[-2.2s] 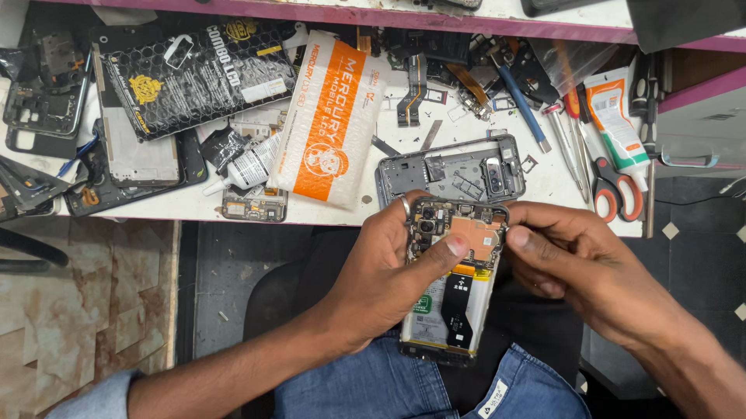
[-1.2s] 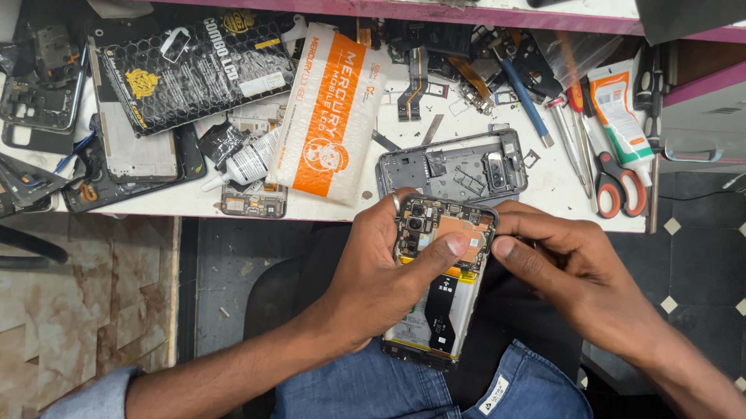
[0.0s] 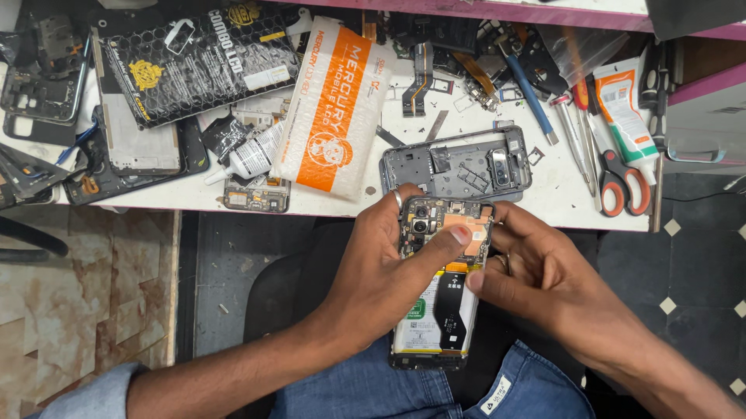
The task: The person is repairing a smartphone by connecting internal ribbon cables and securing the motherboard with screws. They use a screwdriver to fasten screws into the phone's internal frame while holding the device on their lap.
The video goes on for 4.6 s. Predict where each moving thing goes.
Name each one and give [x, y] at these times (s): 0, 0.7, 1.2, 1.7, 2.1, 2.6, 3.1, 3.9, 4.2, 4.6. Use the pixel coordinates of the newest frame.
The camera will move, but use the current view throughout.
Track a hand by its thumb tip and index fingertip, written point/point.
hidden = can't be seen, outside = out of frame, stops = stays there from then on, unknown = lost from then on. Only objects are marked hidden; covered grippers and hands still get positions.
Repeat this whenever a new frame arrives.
opened smartphone with exposed battery and motherboard: [439, 280] [447, 280] [452, 279] [469, 270] [476, 269] [473, 270] [467, 266] [456, 268] stops
left hand: [463, 233]/[458, 222] [467, 240]/[461, 226] [465, 253]/[457, 240] [470, 261]/[481, 220] [476, 263]/[488, 214] [473, 257]/[487, 216] [468, 255]/[477, 209] [471, 259]/[467, 227] [472, 261]/[466, 224] [473, 259]/[469, 220]
right hand: [471, 281]/[457, 227] [456, 270]/[457, 226] [469, 268]/[465, 218] [487, 266]/[474, 208] [494, 263]/[485, 205] [489, 268]/[483, 217] [505, 260]/[488, 214] [482, 261]/[469, 221] [483, 264]/[471, 221] [488, 260]/[476, 210]

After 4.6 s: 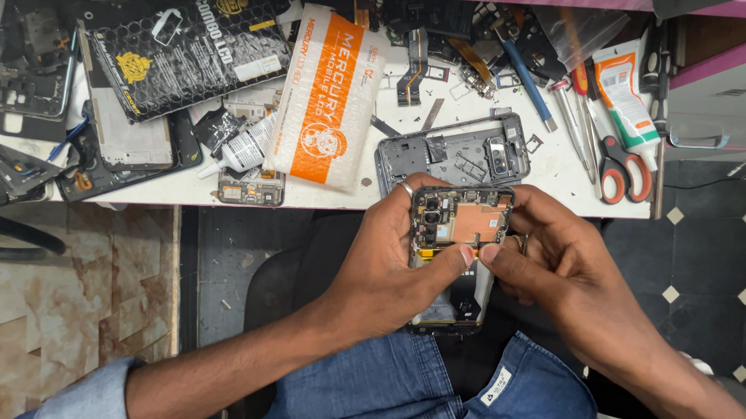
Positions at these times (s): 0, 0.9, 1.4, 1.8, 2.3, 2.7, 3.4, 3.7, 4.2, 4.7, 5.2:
opened smartphone with exposed battery and motherboard: [456, 260] [458, 260] [458, 260] [461, 258] [448, 255] [456, 254] [443, 269] [437, 272] [442, 293] [450, 298] [456, 292]
left hand: [470, 252]/[466, 213] [479, 255]/[471, 216] [479, 261]/[472, 214] [470, 253]/[473, 207] [448, 237]/[450, 189] [460, 244]/[464, 202] [448, 241]/[447, 191] [451, 238]/[450, 198] [459, 258]/[457, 220] [463, 262]/[462, 215] [473, 262]/[470, 216]
right hand: [486, 252]/[474, 202] [478, 248]/[466, 203] [478, 245]/[474, 216] [475, 241]/[478, 202] [468, 242]/[459, 194] [472, 243]/[469, 198] [490, 237]/[490, 192] [611, 188]/[626, 132] outside outside outside

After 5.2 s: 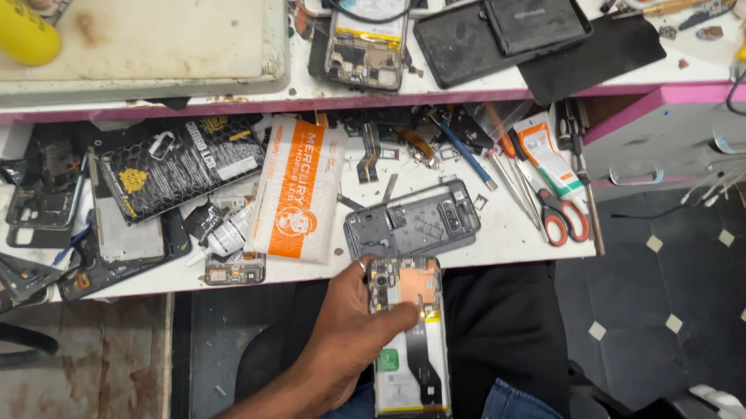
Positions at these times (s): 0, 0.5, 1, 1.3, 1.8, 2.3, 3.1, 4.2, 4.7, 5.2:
opened smartphone with exposed battery and motherboard: [409, 338] [395, 305] [393, 291] [391, 291] [391, 290] [375, 278] [357, 269] [378, 293] [384, 293] [388, 288]
left hand: [417, 309]/[414, 270] [401, 293]/[393, 245] [398, 280]/[389, 244] [398, 280]/[386, 244] [397, 277]/[388, 242] [373, 249]/[359, 209] [357, 233]/[362, 201] [402, 282]/[397, 230] [413, 295]/[396, 237] [412, 290]/[394, 248]
right hand: [598, 192]/[602, 139] [449, 279]/[441, 241] [419, 278]/[417, 244] [417, 274]/[415, 242] [414, 272]/[416, 239] [420, 275]/[407, 271] [438, 325]/[432, 313] [433, 272]/[432, 267] [434, 273]/[440, 266] [436, 263]/[441, 255]

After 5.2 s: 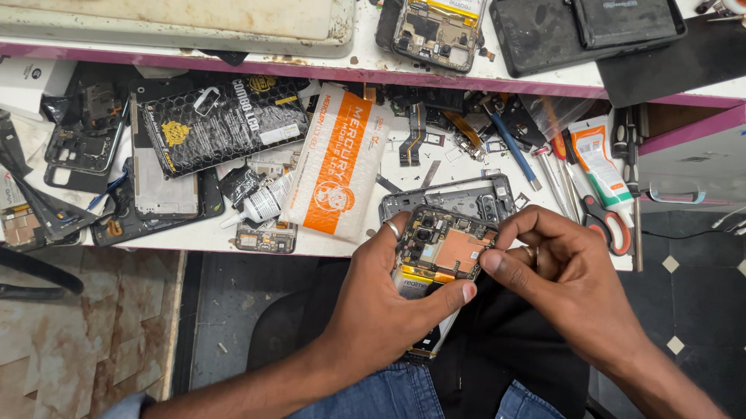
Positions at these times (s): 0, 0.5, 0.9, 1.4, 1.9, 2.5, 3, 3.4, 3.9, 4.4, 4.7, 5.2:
opened smartphone with exposed battery and motherboard: [436, 279] [439, 273] [436, 271] [433, 270] [433, 269] [431, 269] [431, 268] [430, 268] [427, 266] [413, 270] [415, 284] [416, 280]
left hand: [471, 288]/[451, 238] [459, 285]/[432, 231] [459, 280]/[439, 234] [454, 277]/[430, 231] [453, 275]/[424, 225] [451, 273]/[424, 226] [450, 273]/[434, 231] [449, 273]/[430, 235] [449, 273]/[430, 235] [444, 263]/[429, 227] [450, 270]/[438, 230] [452, 265]/[445, 231]
right hand: [490, 261]/[495, 253] [497, 261]/[500, 255] [493, 264]/[493, 253] [484, 267]/[484, 255] [484, 266]/[482, 250] [484, 264]/[481, 246] [484, 257]/[488, 237] [478, 257]/[481, 242] [478, 255]/[480, 238] [470, 257]/[464, 233] [498, 231]/[485, 214] [485, 243]/[469, 254]

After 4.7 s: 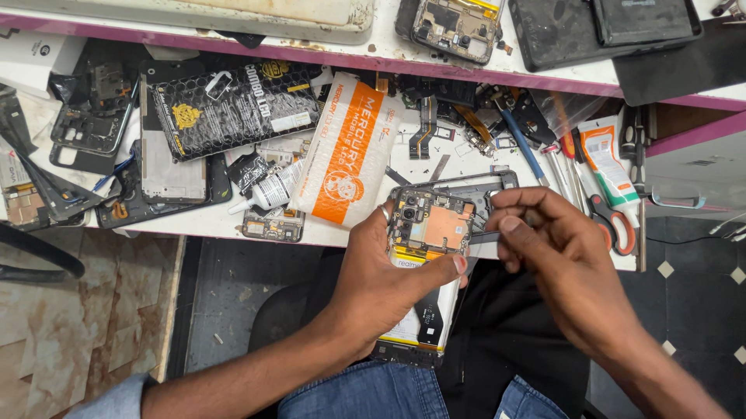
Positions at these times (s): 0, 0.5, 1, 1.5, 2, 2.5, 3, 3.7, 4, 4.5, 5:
left hand: [461, 262]/[449, 221] [463, 256]/[456, 223] [461, 243]/[463, 229] [468, 257]/[470, 251] [464, 254]/[472, 253] [455, 251]/[463, 242] [461, 256]/[466, 251] [468, 261]/[462, 264] [459, 269]/[449, 279] [464, 268]/[462, 265] [458, 273]/[453, 274]
right hand: [507, 225]/[494, 208] [493, 236]/[475, 248] [479, 255]/[475, 242] [475, 262]/[474, 248] [475, 263]/[481, 247] [476, 265]/[472, 246] [480, 258]/[512, 234] [481, 262]/[515, 236] [477, 269]/[518, 241] [482, 265]/[523, 235] [478, 275]/[523, 243]

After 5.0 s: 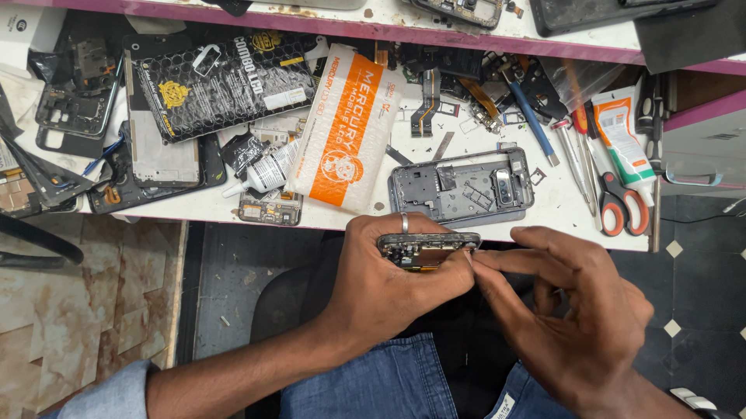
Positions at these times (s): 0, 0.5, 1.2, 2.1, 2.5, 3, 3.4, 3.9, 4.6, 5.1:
opened smartphone with exposed battery and motherboard: [428, 255] [413, 273] [431, 278] [437, 280] [435, 278] [431, 271] [425, 266] [431, 270] [445, 274] [454, 288]
small flat metal pry tool: hidden hidden [518, 226] [500, 237] [496, 241] [501, 250] [494, 258] [500, 255] [518, 271] [522, 287]
left hand: [461, 262]/[455, 262] [447, 236]/[451, 224] [458, 238]/[469, 229] [467, 250]/[476, 237] [466, 249]/[476, 239] [467, 254]/[465, 257] [467, 259]/[456, 273] [473, 263]/[468, 267] [489, 275]/[482, 273] [492, 293]/[494, 257]
right hand: [481, 264]/[530, 229] [507, 238]/[517, 191] [523, 232]/[513, 181] [503, 255]/[509, 227] [498, 257]/[500, 231] [493, 256]/[501, 237] [490, 265]/[495, 245] [499, 264]/[504, 244] [520, 275]/[540, 261] [515, 297]/[545, 285]

